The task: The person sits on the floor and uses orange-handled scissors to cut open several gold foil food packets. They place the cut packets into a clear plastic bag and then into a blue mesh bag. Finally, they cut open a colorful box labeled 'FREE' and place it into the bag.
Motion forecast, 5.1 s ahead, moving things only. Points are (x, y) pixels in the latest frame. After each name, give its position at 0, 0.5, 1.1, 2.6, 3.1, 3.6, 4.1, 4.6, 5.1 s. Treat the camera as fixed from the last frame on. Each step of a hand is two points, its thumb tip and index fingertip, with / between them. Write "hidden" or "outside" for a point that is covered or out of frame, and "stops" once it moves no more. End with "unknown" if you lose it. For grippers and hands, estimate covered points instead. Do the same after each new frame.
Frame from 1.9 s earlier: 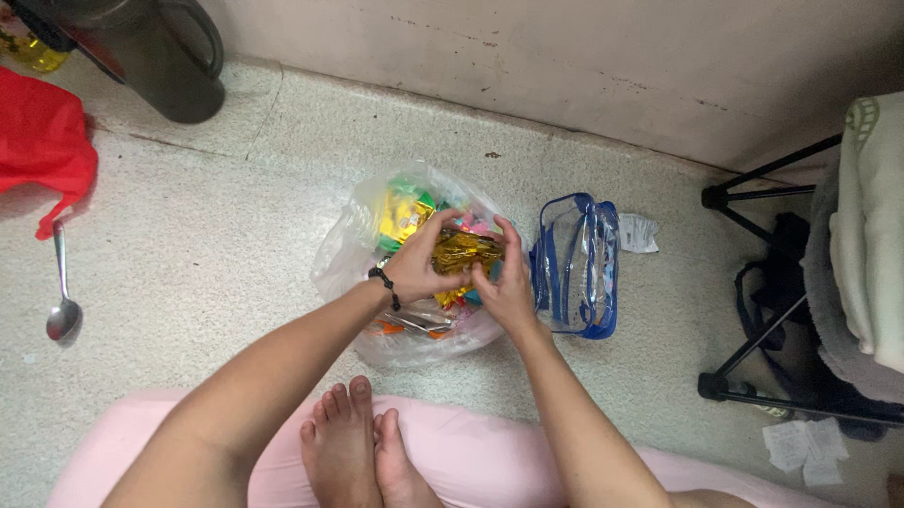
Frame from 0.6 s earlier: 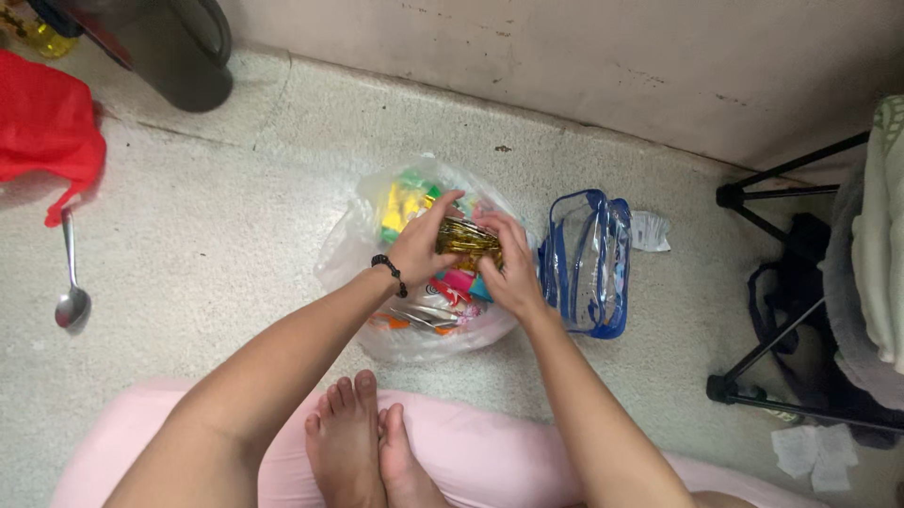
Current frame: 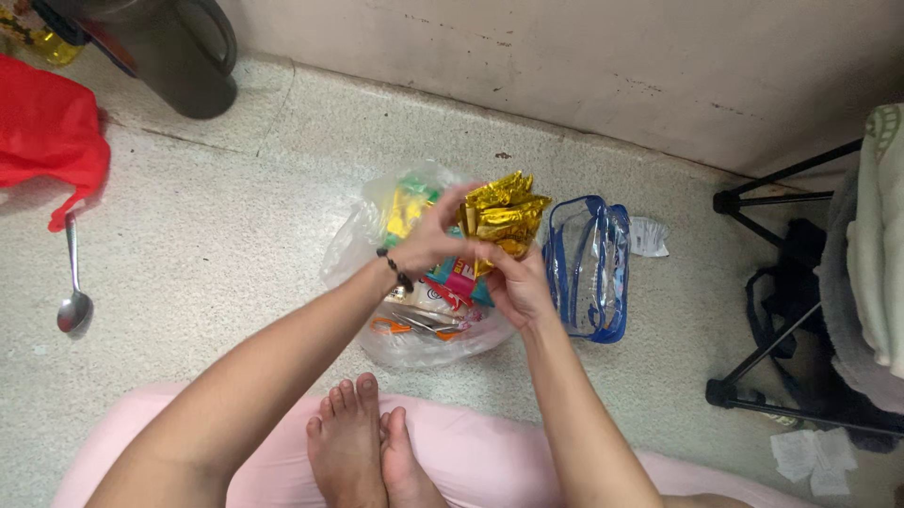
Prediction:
bunch of gold foil packets: (503, 216) (476, 226) (486, 220) (504, 234) (506, 239) (489, 248) (487, 259) (480, 274) (480, 253)
left hand: (490, 256)/(491, 183) (477, 244)/(488, 223) (464, 241)/(472, 219) (472, 266)/(483, 242) (458, 237)/(482, 250) (470, 253)/(489, 257) (473, 280)/(503, 273) (487, 267)/(505, 277) (494, 243)/(512, 243)
right hand: (486, 244)/(490, 221) (481, 254)/(514, 218) (535, 247)/(529, 235) (539, 236)/(536, 215) (543, 235)/(554, 211) (505, 247)/(520, 216) (531, 244)/(559, 195) (460, 320)/(477, 211) (456, 306)/(497, 194)

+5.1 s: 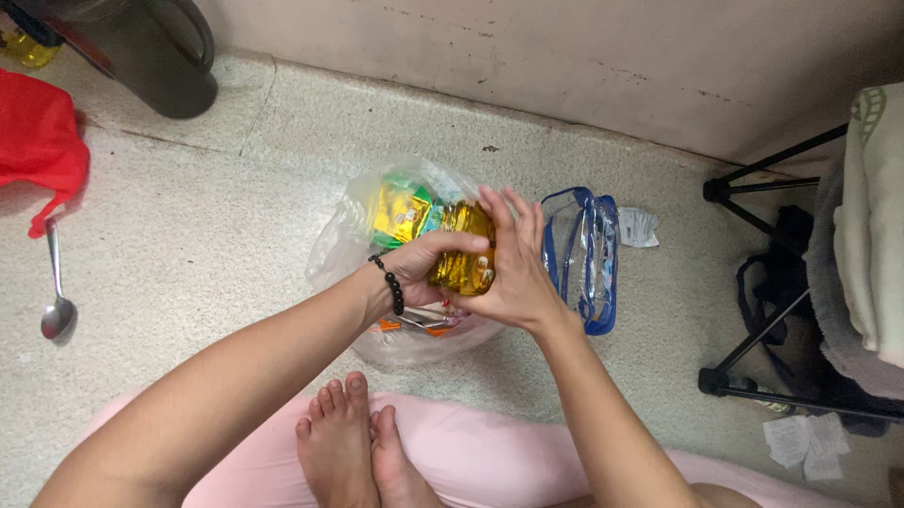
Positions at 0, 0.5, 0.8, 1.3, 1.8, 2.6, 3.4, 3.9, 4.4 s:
bunch of gold foil packets: (465, 250) (445, 234) (436, 214) (431, 219) (453, 195) (467, 194) (490, 211) (528, 206) (503, 203)
clear pouch with blue trim: (581, 261) (572, 264) (581, 230) (455, 261) (485, 244) (467, 286) (467, 286) (471, 265) (486, 272)
left hand: (478, 238)/(497, 239) (454, 222)/(478, 223) (439, 203)/(471, 205) (443, 223)/(464, 215) (461, 196)/(486, 185) (478, 201)/(497, 186) (488, 223)/(491, 144) (492, 206)/(492, 179) (450, 229)/(424, 187)
right hand: (443, 303)/(480, 189) (571, 258)/(612, 200) (612, 236)/(646, 190) (457, 264)/(482, 233) (504, 233)/(506, 223) (457, 241)/(514, 152) (512, 210)/(482, 205) (558, 206)/(516, 195) (505, 204)/(520, 182)

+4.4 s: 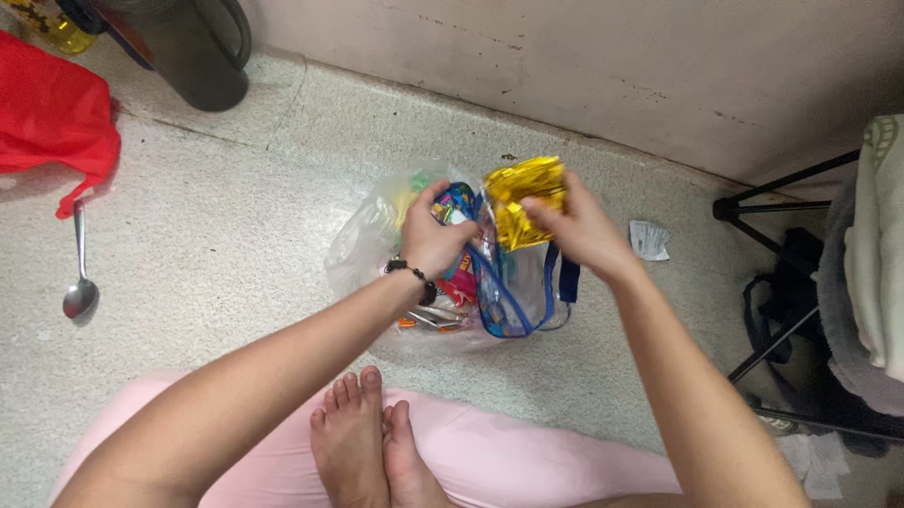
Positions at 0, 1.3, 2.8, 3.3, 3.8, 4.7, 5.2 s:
bunch of gold foil packets: (525, 202) (447, 229) (458, 241) (471, 233) (459, 246) (517, 247) (523, 247)
clear pouch with blue trim: (506, 268) (488, 223) (494, 234) (494, 238) (498, 238) (492, 253) (492, 255)
left hand: (471, 225)/(447, 183) (436, 216)/(414, 173) (428, 220)/(465, 190) (419, 235)/(455, 184) (438, 264)/(464, 192) (483, 280)/(521, 233) (477, 283)/(521, 223)
right hand: (529, 202)/(542, 182) (464, 244)/(454, 204) (467, 259)/(443, 206) (455, 230)/(453, 195) (453, 271)/(458, 228) (566, 267)/(554, 261) (552, 263)/(544, 269)

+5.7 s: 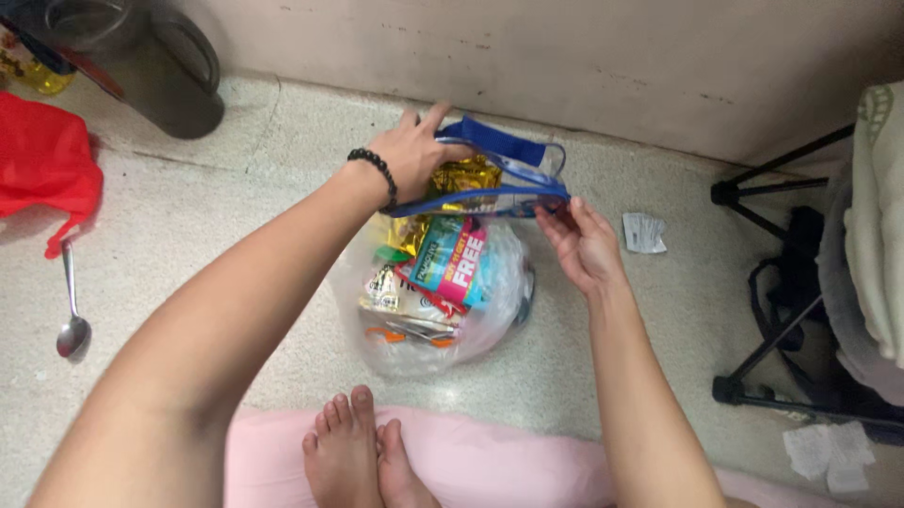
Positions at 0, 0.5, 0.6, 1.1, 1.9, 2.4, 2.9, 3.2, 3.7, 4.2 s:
bunch of gold foil packets: (466, 178) (449, 143) (444, 134) (471, 133) stops
single gold foil packet: (404, 234) (404, 234) (404, 234) (404, 234) (423, 221) (477, 113) (469, 123) (485, 95) (485, 95) hidden
clear pouch with blue trim: (480, 172) (467, 147) (462, 137) (464, 132) (491, 133) stops
turquoise Palmolive pack with pink FREE band: (451, 258) (451, 258) (451, 258) (451, 258) (451, 258) (451, 258) (451, 258) (451, 258) (514, 220) (526, 216)
clear plastic bag: (434, 282) (434, 282) (434, 282) (434, 282) (450, 268) (455, 259) (454, 247) (453, 221) (454, 240) (450, 291)
left hand: (433, 176)/(476, 154) (415, 133)/(451, 123) (410, 122)/(448, 112) (414, 130)/(442, 115) (402, 206)/(415, 184) (434, 168)/(444, 160) (432, 162)/(448, 146) (431, 219)/(437, 209) (394, 281)/(413, 249) (476, 305)/(497, 265)
right hand: (577, 198)/(560, 198) (539, 175)/(528, 178) (536, 170)/(525, 171) (535, 180)/(546, 182) (435, 230)/(451, 206) (498, 114)/(491, 106) (479, 137)/(478, 117) (456, 179)/(450, 168) (474, 251)/(470, 231) (513, 223)/(523, 206)

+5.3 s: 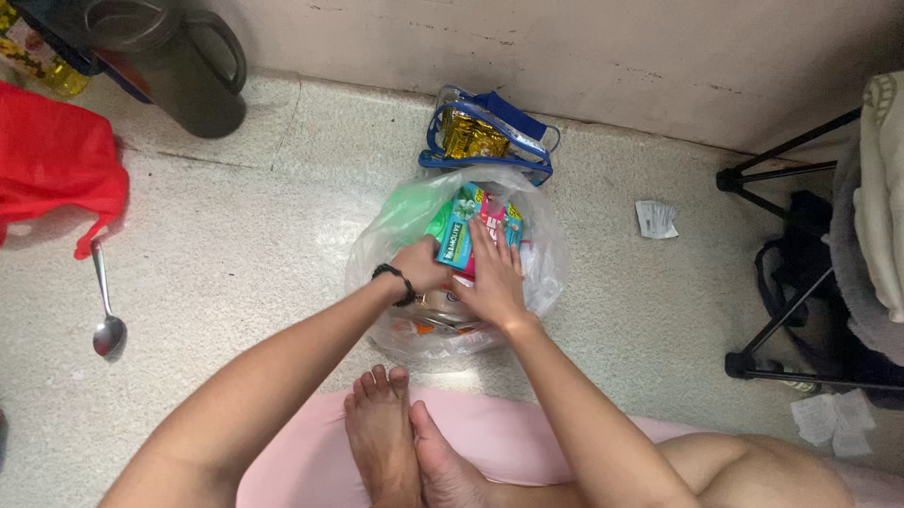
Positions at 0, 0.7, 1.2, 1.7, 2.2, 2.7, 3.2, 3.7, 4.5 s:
turquoise Palmolive pack with pink FREE band: (480, 233) (459, 217) (438, 252) (452, 233) (455, 229) (452, 239) (460, 244) (476, 297) (475, 251)
orange-handled scissors: (445, 323) (445, 323) (455, 336) (564, 282) (571, 259) (556, 262) (548, 275) (552, 280) (534, 277)
left hand: (454, 270)/(437, 245) (447, 226)/(453, 215) (426, 254)/(428, 243) (436, 242)/(441, 231) (433, 234)/(442, 198) (440, 240)/(448, 197) (437, 240)/(453, 197) (460, 287)/(472, 246) (450, 246)/(460, 202)
right hand: (449, 283)/(472, 219) (468, 324)/(466, 321) (458, 350)/(455, 324) (562, 278)/(551, 255) (625, 274)/(549, 233) (566, 281)/(558, 238) (559, 304)/(544, 281) (567, 312)/(553, 289) (541, 300)/(528, 279)

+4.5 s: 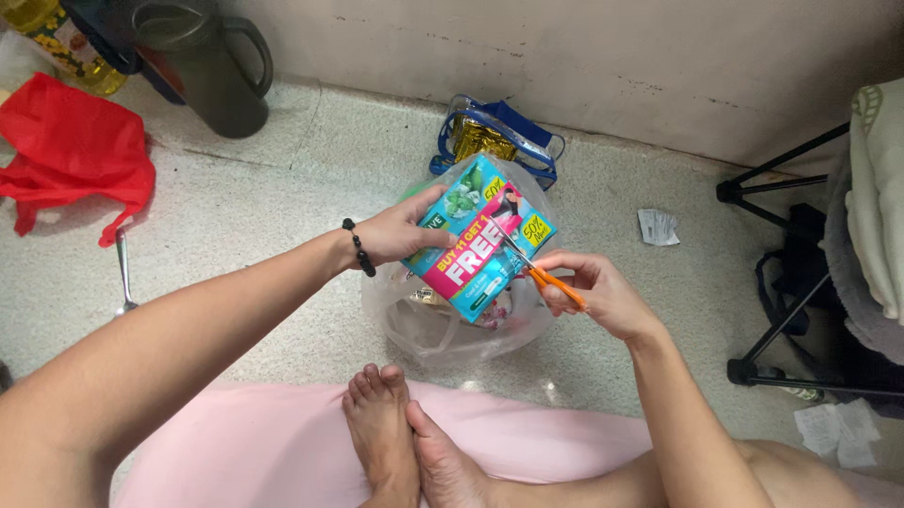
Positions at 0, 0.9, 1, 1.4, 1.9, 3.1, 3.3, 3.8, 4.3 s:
turquoise Palmolive pack with pink FREE band: (479, 237) (471, 246) (471, 240) (468, 232) (464, 254) (473, 261) (482, 251) (492, 197) (491, 202)
orange-handled scissors: (535, 271) (521, 280) (516, 272) (514, 261) (534, 259) hidden hidden hidden hidden
left hand: (455, 242)/(466, 202) (452, 249)/(466, 208) (451, 242)/(465, 203) (452, 239)/(463, 198) (452, 255)/(463, 223) (443, 269)/(457, 236) (452, 257)/(465, 229) (459, 195)/(460, 172) (458, 190)/(460, 170)
right hand: (543, 295)/(530, 275) (524, 308)/(518, 278) (523, 301)/(518, 273) (520, 288)/(514, 263) (527, 273)/(523, 240) (516, 215)/(504, 203) (540, 217)/(529, 207) (491, 287)/(488, 264) (488, 281)/(474, 282)

